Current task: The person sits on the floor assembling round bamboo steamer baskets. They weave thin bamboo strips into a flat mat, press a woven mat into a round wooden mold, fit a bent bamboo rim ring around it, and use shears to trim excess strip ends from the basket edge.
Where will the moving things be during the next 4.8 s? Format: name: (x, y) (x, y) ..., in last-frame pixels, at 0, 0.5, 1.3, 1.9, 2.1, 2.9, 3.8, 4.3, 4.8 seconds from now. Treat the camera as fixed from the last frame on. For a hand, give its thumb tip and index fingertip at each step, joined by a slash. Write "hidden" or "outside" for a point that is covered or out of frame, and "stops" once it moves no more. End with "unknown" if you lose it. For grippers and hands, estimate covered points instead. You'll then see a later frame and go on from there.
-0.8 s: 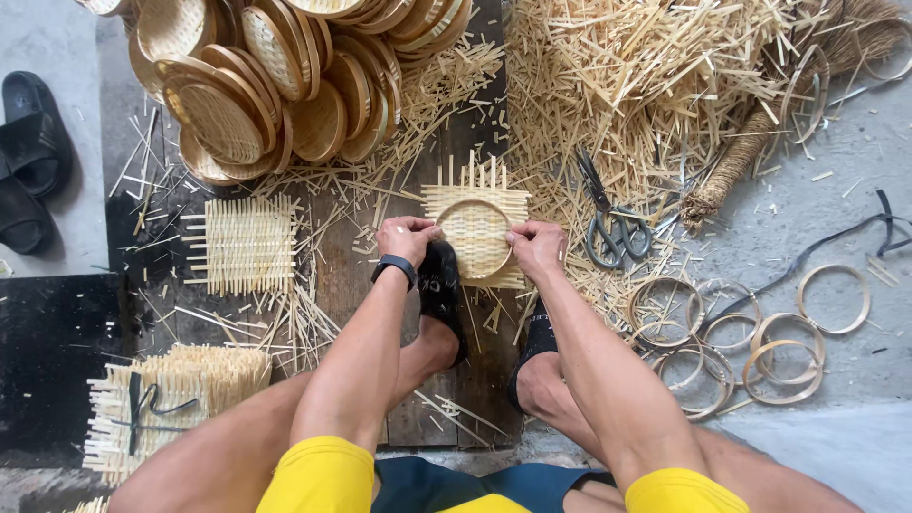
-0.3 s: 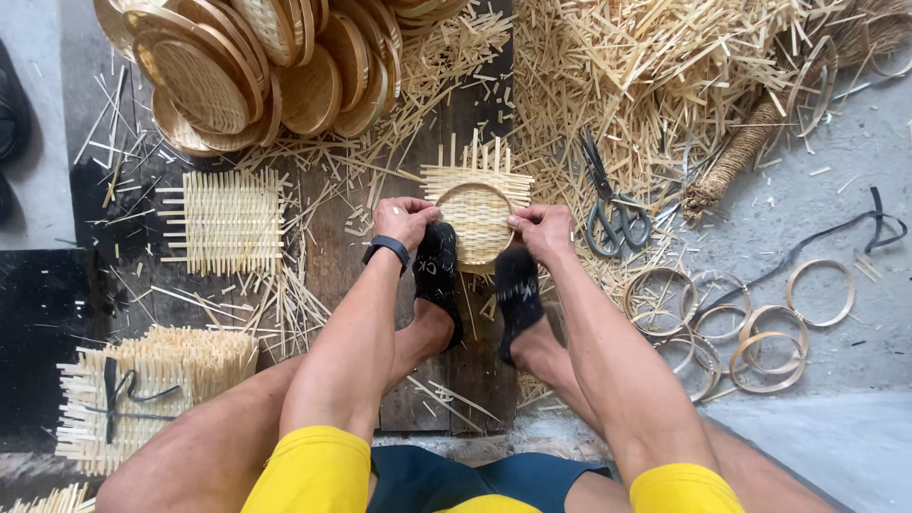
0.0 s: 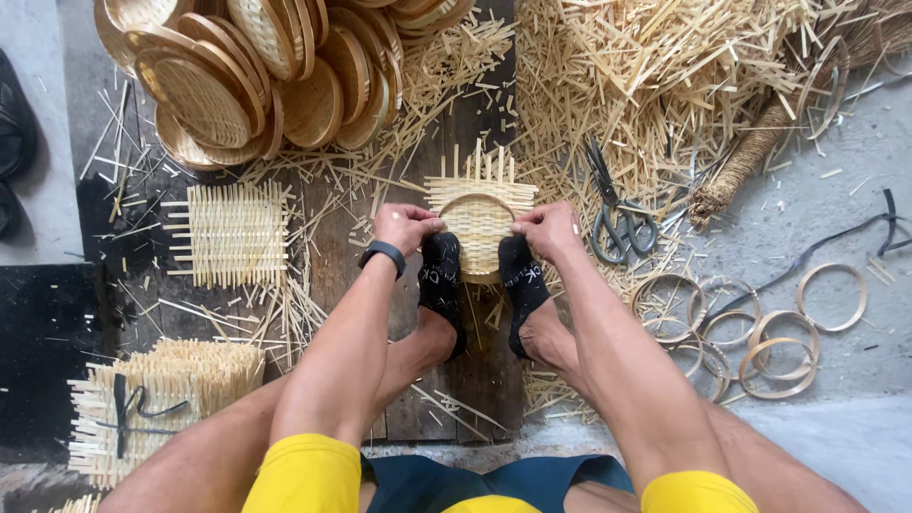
woven bamboo mat: (479, 224) (493, 233) (481, 234) (489, 262) (477, 260) (497, 243) (491, 245) (487, 246) (461, 227)
metal shears: (616, 209) (616, 209) (616, 209) (616, 209) (609, 210) (581, 256) (555, 234) (559, 233) (548, 221)
left hand: (441, 223)/(433, 215) (492, 200)/(493, 195) (489, 192)/(484, 192) (461, 280)/(476, 271) (463, 275)/(464, 252) (483, 269)/(474, 214) (478, 272)/(485, 217) (490, 275)/(467, 222) (475, 269)/(487, 245)
right hand: (510, 224)/(517, 221) (476, 273)/(475, 293) (523, 202)/(527, 220) (618, 234)/(627, 226) (590, 249)/(618, 226) (562, 282)/(588, 268) (575, 247)/(584, 240) (565, 251)/(587, 243) (555, 253)/(576, 224)

